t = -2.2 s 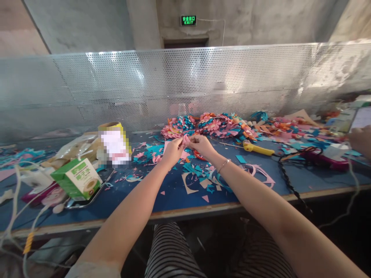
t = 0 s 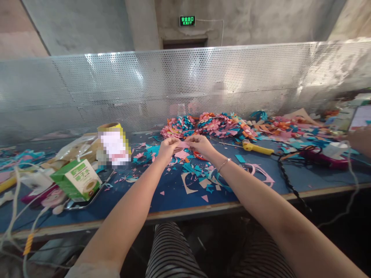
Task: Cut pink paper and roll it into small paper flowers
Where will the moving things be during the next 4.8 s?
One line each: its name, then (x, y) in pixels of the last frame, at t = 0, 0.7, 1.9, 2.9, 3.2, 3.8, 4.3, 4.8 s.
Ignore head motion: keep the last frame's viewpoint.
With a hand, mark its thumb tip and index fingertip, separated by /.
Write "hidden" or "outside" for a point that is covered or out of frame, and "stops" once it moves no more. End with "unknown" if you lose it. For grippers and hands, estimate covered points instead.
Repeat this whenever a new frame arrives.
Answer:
left hand: (181, 141)/(180, 141) (182, 144)/(180, 142) (186, 146)/(184, 146) (184, 146)/(183, 148) (183, 142)/(181, 143) (186, 145)/(183, 145) (184, 145)/(181, 145) (188, 148)/(186, 145)

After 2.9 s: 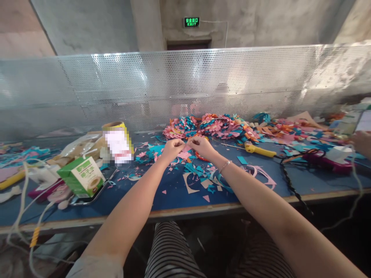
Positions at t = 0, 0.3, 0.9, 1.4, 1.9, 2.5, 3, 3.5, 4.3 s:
left hand: (186, 145)/(185, 148) (185, 142)/(183, 143) (188, 145)/(185, 145) (186, 145)/(183, 145) (190, 148)/(188, 145) (188, 147)/(187, 143) (187, 143)/(186, 140) (186, 142)/(184, 140) (185, 143)/(182, 141)

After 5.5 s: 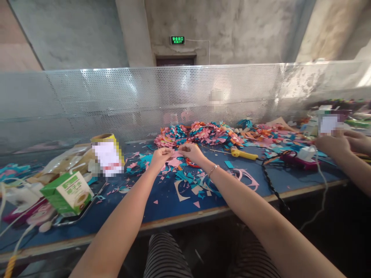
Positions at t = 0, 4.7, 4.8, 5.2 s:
small pink paper piece: (176, 154) hidden (167, 153) (171, 153)

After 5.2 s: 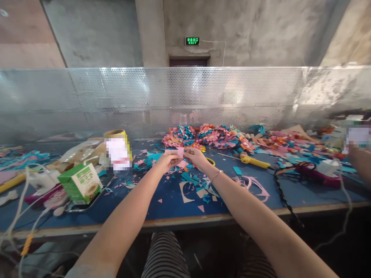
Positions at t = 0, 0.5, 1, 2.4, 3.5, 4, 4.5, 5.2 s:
small pink paper piece: (178, 153) (179, 154) (181, 153) (186, 153) (186, 152) (184, 152) (184, 154) (183, 156)
left hand: (180, 157)/(179, 153) (181, 159)/(179, 156) (184, 157)/(183, 155) (185, 152)/(184, 150) (185, 151)/(184, 150) (183, 150)/(181, 150) (183, 152)/(182, 151) (184, 156)/(184, 157)
right hand: (183, 154)/(182, 150) (184, 157)/(184, 149) (183, 158)/(183, 151) (190, 152)/(186, 151) (189, 151)/(186, 150) (187, 148)/(186, 144) (185, 151)/(186, 149) (191, 145)/(191, 147)

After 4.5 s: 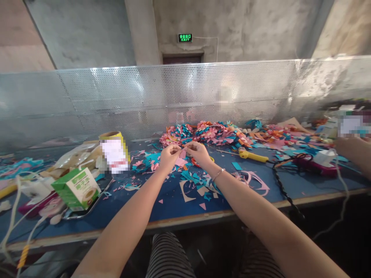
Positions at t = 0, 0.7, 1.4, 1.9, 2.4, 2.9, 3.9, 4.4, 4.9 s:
left hand: (182, 151)/(181, 150) (183, 154)/(183, 156) (179, 149)/(180, 148) (182, 148)/(183, 149) (179, 146)/(181, 148) (178, 146)/(179, 148) (183, 154)/(181, 158) (182, 151)/(180, 152) (183, 151)/(182, 150)
right hand: (184, 149)/(185, 147) (190, 143)/(190, 145) (187, 144)/(185, 149) (187, 145)/(184, 150) (187, 145)/(183, 148) (186, 146)/(182, 147) (189, 152)/(185, 151) stops

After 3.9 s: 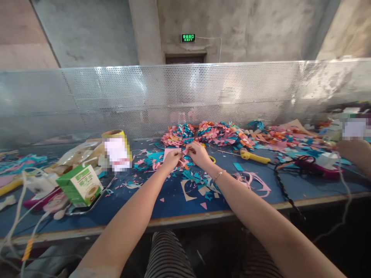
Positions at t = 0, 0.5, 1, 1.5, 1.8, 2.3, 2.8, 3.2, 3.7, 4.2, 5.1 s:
left hand: (185, 154)/(183, 158) (184, 151)/(182, 152) (185, 151)/(184, 150) (188, 151)/(188, 151) (188, 151)/(187, 150) (186, 149)/(186, 149) (185, 149)/(185, 148) (184, 149)/(184, 150) (183, 149)/(183, 150) (185, 151)/(182, 149) (183, 150)/(185, 148)

